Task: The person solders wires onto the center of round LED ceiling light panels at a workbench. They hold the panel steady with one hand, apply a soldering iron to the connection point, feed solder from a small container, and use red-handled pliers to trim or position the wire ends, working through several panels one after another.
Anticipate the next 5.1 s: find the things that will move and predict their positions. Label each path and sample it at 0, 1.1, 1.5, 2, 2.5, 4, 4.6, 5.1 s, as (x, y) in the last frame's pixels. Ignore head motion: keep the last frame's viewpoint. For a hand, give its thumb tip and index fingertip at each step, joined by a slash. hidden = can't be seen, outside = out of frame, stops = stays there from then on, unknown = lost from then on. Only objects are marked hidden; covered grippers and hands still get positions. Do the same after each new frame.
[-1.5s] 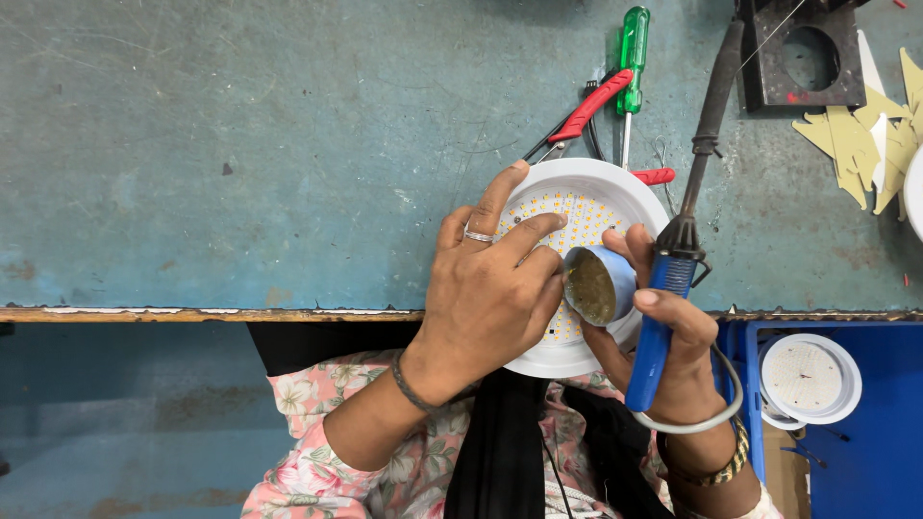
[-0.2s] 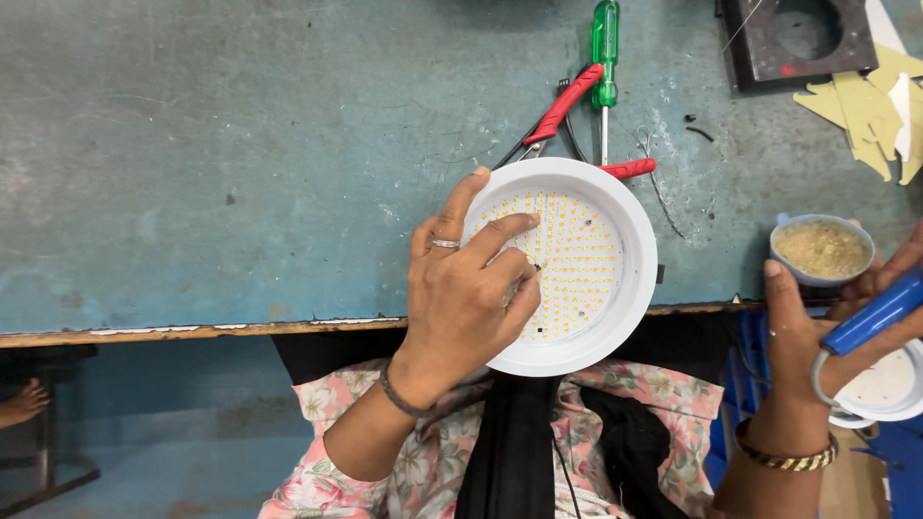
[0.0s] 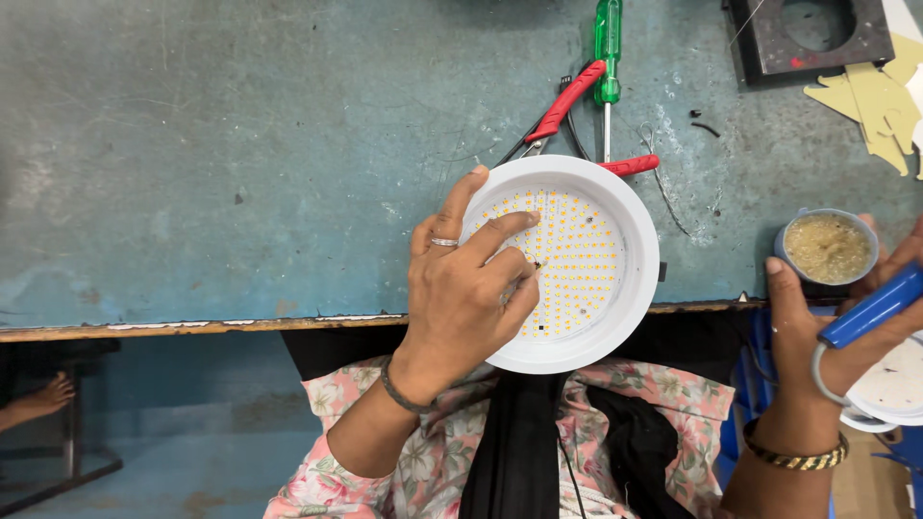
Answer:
round white LED panel: (554, 264) (548, 253) (523, 269) (518, 267) (522, 252) (559, 245) (548, 250) (546, 252)
blue-handled soldering iron: (880, 306) (676, 266) (655, 284) (632, 310) (618, 319) (732, 308) (733, 313) (700, 316)
left hand: (531, 274)/(515, 282) (534, 257)/(518, 253) (509, 274)/(496, 270) (502, 271)/(490, 266) (503, 264)/(486, 266) (538, 254)/(531, 252) (527, 255)/(517, 259) (523, 259)/(515, 261)
right hand: (771, 270)/(914, 266) (646, 316)/(656, 303) (625, 338)/(635, 327) (598, 358)/(614, 354) (587, 367)/(597, 363) (710, 293)/(724, 285) (711, 301)/(726, 293) (666, 298)/(675, 288)

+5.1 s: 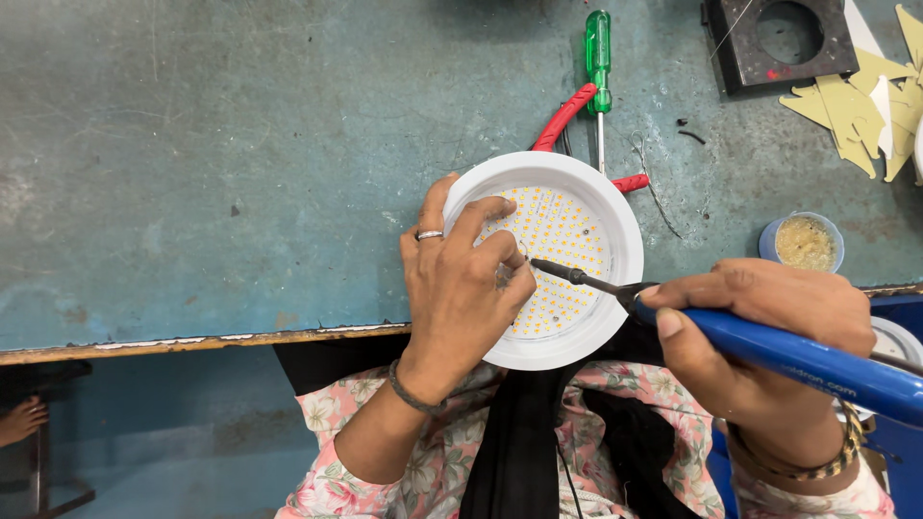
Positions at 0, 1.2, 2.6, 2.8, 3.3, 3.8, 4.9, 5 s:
round white LED panel: (538, 259) (534, 259) (494, 241) (500, 249) (502, 262) (485, 231) (496, 253) (496, 254)
blue-handled soldering iron: (692, 317) (742, 259) (591, 204) (587, 215) (606, 238) (638, 200) (616, 227) (617, 229)
left hand: (515, 267)/(508, 269) (513, 266)/(508, 262) (462, 238)/(487, 212) (467, 265)/(495, 244) (469, 286)/(473, 271) (371, 214)/(400, 186) (483, 265)/(485, 258) (484, 265)/(486, 259)
right hand: (659, 301)/(667, 291) (733, 291)/(739, 247) (559, 270)/(580, 237) (559, 283)/(577, 258) (559, 294)/(595, 289) (545, 255)/(609, 232) (544, 302)/(598, 262) (545, 304)/(599, 265)

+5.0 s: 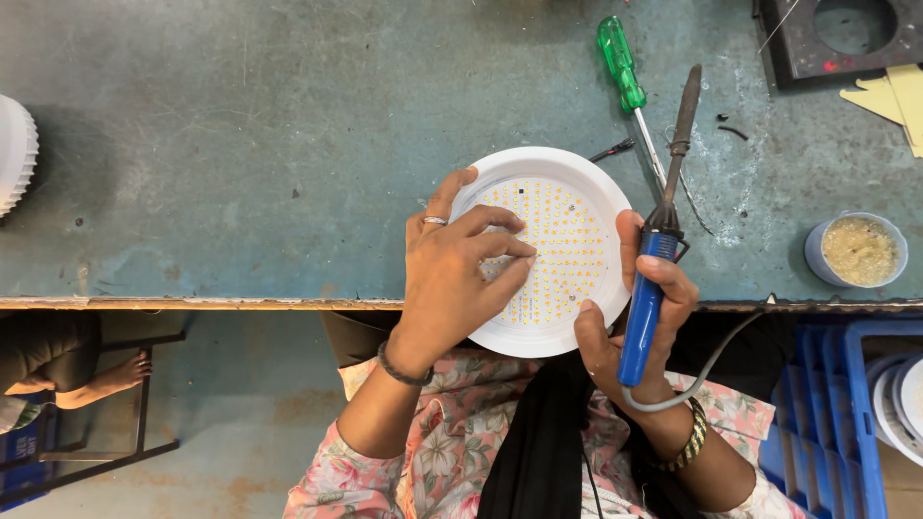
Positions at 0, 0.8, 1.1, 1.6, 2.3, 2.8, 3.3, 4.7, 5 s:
round white LED panel: (537, 251) (540, 254) (546, 252) (540, 252) (559, 250) (568, 251) stops
blue-handled soldering iron: (662, 231) (670, 243) (748, 228) (656, 225) (771, 283) (742, 278) (734, 285) (728, 279) (729, 277)
left hand: (524, 261)/(526, 256) (519, 257)/(513, 264) (525, 252)/(522, 241) (530, 263)/(525, 256) (538, 263)/(535, 263) (549, 262)/(545, 262) (550, 260)/(545, 262) (549, 261)/(539, 236) (553, 260)/(542, 237)
right hand: (583, 304)/(640, 266) (588, 307)/(653, 276) (645, 291)/(721, 267) (610, 281)/(639, 263) (828, 310)/(878, 257) (699, 252)/(710, 236) (685, 257)/(693, 245) (686, 254)/(699, 242) (680, 252)/(692, 240)

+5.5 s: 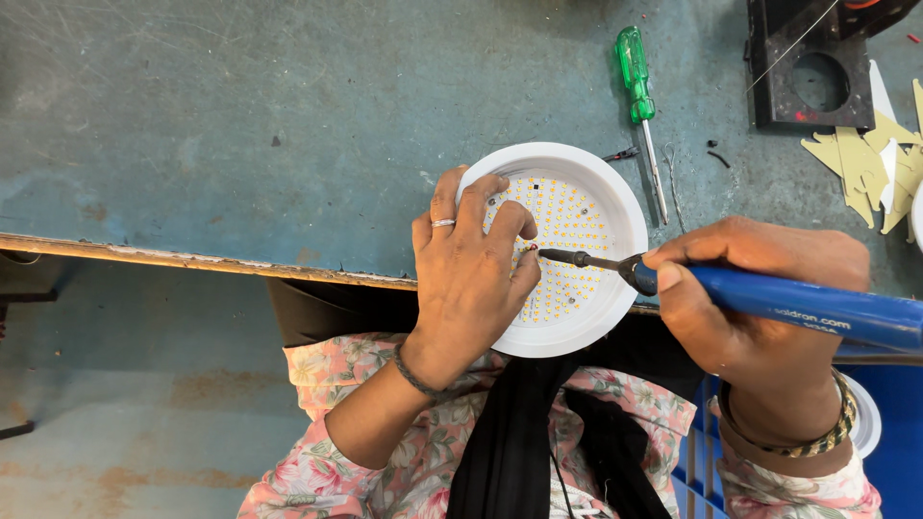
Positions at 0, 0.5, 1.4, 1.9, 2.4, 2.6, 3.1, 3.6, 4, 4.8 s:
round white LED panel: (544, 249) (543, 250) outside hidden hidden hidden hidden hidden hidden hidden
blue-handled soldering iron: (699, 284) (718, 280) hidden hidden hidden hidden (878, 244) (844, 314) (858, 266) (824, 334)
red-handled cutting pliers: (519, 220) (519, 220) (519, 220) (519, 220) (519, 220) (519, 220) (519, 220) (519, 220) (554, 250) (299, 118)
short black cable with red tip: (620, 154) (620, 154) (620, 154) (620, 154) (620, 154) (620, 154) (620, 154) (620, 154) (595, 182) (292, 32)
left hand: (528, 256)/(524, 231) (526, 257)/(524, 232) outside unknown
right hand: (671, 257)/(676, 251) (721, 257)/(745, 247) unknown

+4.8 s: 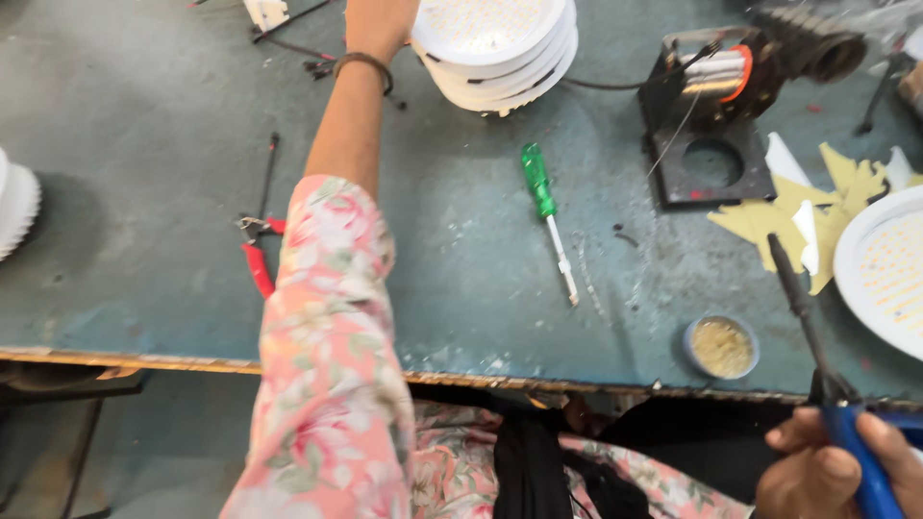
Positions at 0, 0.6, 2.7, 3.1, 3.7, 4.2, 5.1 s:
blue-handled soldering iron: (835, 396) (853, 391) hidden hidden hidden hidden (830, 94)
red-handled cutting pliers: (260, 242) (260, 242) (260, 242) (260, 242) (260, 242) (310, 241) (648, 346)
round white LED panel: (442, 119) (421, 181) (528, 312) (543, 314) (569, 336) (576, 326) (558, 327)
right hand: (843, 471)/(856, 442) (834, 492)/(849, 438) outside/(881, 57) (613, 200)/(594, 181) (332, 282)/(310, 185) (390, 278)/(332, 209) (672, 344)/(643, 333)

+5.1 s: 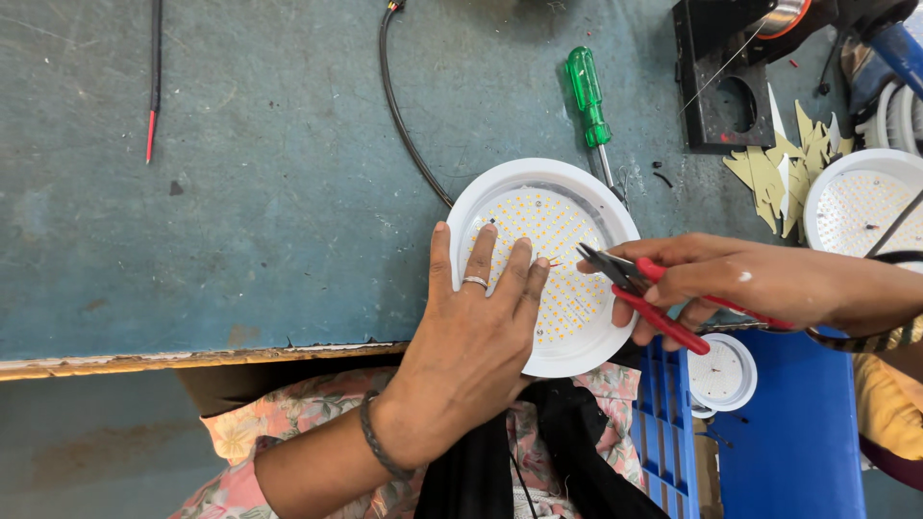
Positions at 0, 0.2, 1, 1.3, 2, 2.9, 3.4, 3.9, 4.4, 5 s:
red-handled cutting pliers: (652, 288) (650, 290) (649, 307) (651, 304) (641, 301) (639, 304) (635, 306) (691, 234) (716, 237) (641, 302)
left hand: (521, 350)/(535, 257) (529, 368)/(537, 263) (596, 387)/(552, 264) (592, 389)/(550, 265) (589, 386)/(549, 263) (589, 384)/(547, 266) (578, 393)/(547, 262) (578, 385)/(543, 261) (574, 376)/(541, 261) (573, 373)/(548, 264)
right hand: (655, 283)/(607, 268) (650, 279)/(618, 292) (622, 282)/(607, 299) (624, 281)/(615, 305) (604, 280)/(610, 309) (600, 279)/(613, 315) (600, 286)/(609, 317) (648, 191)/(640, 220) (700, 197)/(676, 231) (596, 259)/(600, 295)

